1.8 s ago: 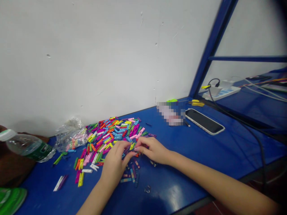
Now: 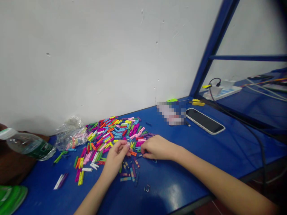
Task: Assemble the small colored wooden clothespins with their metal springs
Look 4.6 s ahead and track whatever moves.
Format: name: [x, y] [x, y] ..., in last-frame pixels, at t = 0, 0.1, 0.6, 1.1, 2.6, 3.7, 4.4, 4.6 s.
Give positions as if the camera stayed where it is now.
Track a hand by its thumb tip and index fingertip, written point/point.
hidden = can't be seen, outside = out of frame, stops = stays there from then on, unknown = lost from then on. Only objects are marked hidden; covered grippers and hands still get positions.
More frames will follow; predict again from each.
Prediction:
left hand: [130, 144]/[130, 146] [131, 146]/[131, 147] [136, 152]/[136, 151] [132, 147]/[129, 148] [138, 153]/[138, 154] [136, 151]/[136, 151] [136, 151]/[135, 149] [135, 151]/[134, 148]
right hand: [145, 156]/[144, 155] [145, 153]/[144, 153] [141, 151]/[140, 149] [135, 145]/[135, 145] [137, 138]/[140, 136] [136, 142]/[138, 137] [135, 145]/[136, 141] [135, 145]/[135, 141]

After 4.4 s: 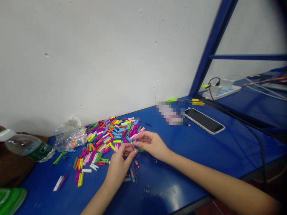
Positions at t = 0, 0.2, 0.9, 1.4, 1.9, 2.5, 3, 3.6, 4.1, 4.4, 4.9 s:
left hand: [136, 152]/[135, 149] [135, 152]/[134, 149] [134, 151]/[133, 151] [134, 152]/[133, 151] [134, 153]/[134, 151] [134, 152]/[130, 144] [134, 152]/[126, 143] [136, 152]/[126, 144] [134, 150]/[127, 142] stops
right hand: [135, 145]/[135, 141] [135, 145]/[135, 141] [136, 147]/[134, 146] [135, 147]/[135, 144] [135, 147]/[136, 144] [135, 146]/[136, 143] [137, 148]/[136, 147] [134, 148]/[137, 145] [134, 147]/[138, 142] [133, 151]/[139, 145] [138, 149]/[138, 149]

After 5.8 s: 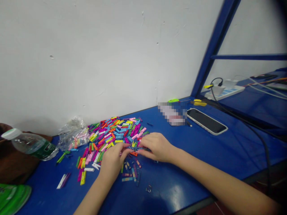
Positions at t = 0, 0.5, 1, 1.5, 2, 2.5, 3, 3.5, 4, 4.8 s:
blue wooden clothespin: [135, 149] [134, 149] [134, 149] [134, 148] [136, 151] [136, 150] [136, 150] [132, 151] [136, 158] [140, 162]
left hand: [130, 150]/[129, 147] [130, 151]/[127, 149] [132, 152]/[130, 149] [129, 150]/[128, 149] [131, 152]/[130, 152] [132, 153]/[131, 153] [132, 154]/[131, 154] [129, 144]/[132, 147] [136, 150]/[136, 162] [141, 154]/[142, 164]
right hand: [138, 152]/[142, 149] [138, 153]/[142, 149] [138, 150]/[145, 146] [139, 150]/[143, 147] [141, 148]/[145, 151] [142, 150]/[147, 155] [141, 150]/[146, 155] [136, 162]/[137, 151] [137, 174]/[134, 149] [137, 177]/[140, 156]

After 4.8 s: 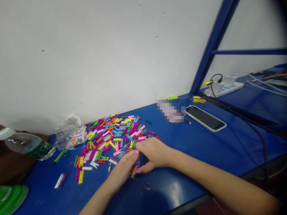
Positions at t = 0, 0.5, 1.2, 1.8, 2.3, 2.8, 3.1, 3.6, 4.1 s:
blue wooden clothespin: [138, 160] [139, 160] [137, 155] [137, 151] [138, 152] [137, 151] [137, 150] [135, 147] [141, 156]
left hand: [139, 152]/[140, 162] [139, 152]/[139, 165] [137, 150]/[138, 164] [139, 153]/[142, 164] [140, 153]/[142, 163] [139, 152]/[140, 163] [137, 150]/[140, 162] [136, 150]/[136, 163] [140, 159]/[140, 167]
right hand: [136, 176]/[139, 154] [135, 174]/[138, 155] [136, 166]/[138, 147] [136, 148]/[140, 156] [136, 148]/[142, 158] [135, 148]/[143, 159] [135, 144]/[143, 157] [135, 143]/[142, 152] [139, 149]/[145, 158]

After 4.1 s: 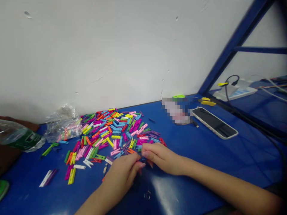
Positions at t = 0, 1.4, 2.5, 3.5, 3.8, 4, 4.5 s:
small metal spring: hidden [158, 163] [158, 163] [158, 162] [147, 159] [141, 163] hidden
left hand: [141, 163]/[140, 172] [137, 161]/[133, 159] [132, 155]/[133, 148] [134, 156]/[135, 151] [141, 166]/[138, 155] [145, 172]/[140, 162] [139, 161]/[139, 158]
right hand: [142, 152]/[148, 163] [147, 143]/[149, 147] [145, 147]/[145, 141] [160, 164]/[157, 162] [150, 159]/[151, 156] [144, 163]/[145, 160] [153, 137]/[152, 136]

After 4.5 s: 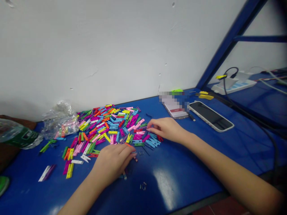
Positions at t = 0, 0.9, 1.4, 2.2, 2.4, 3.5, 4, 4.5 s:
pile of colored clothespins: [106, 130] [106, 130] [106, 130] [106, 130] [108, 131] [116, 134] [117, 136] [115, 133]
left hand: [134, 155]/[134, 152] [133, 156]/[134, 154] [129, 149]/[128, 149] [123, 140]/[126, 141] [109, 130]/[115, 128] [99, 125]/[104, 123] [101, 127]/[107, 131] [127, 141]/[129, 147]
right hand: [149, 132]/[148, 131] [149, 134]/[147, 128] [148, 132]/[147, 131] [148, 131]/[149, 132] [148, 130]/[147, 130] [143, 139]/[139, 128] [122, 181]/[125, 182] [133, 141]/[133, 141]

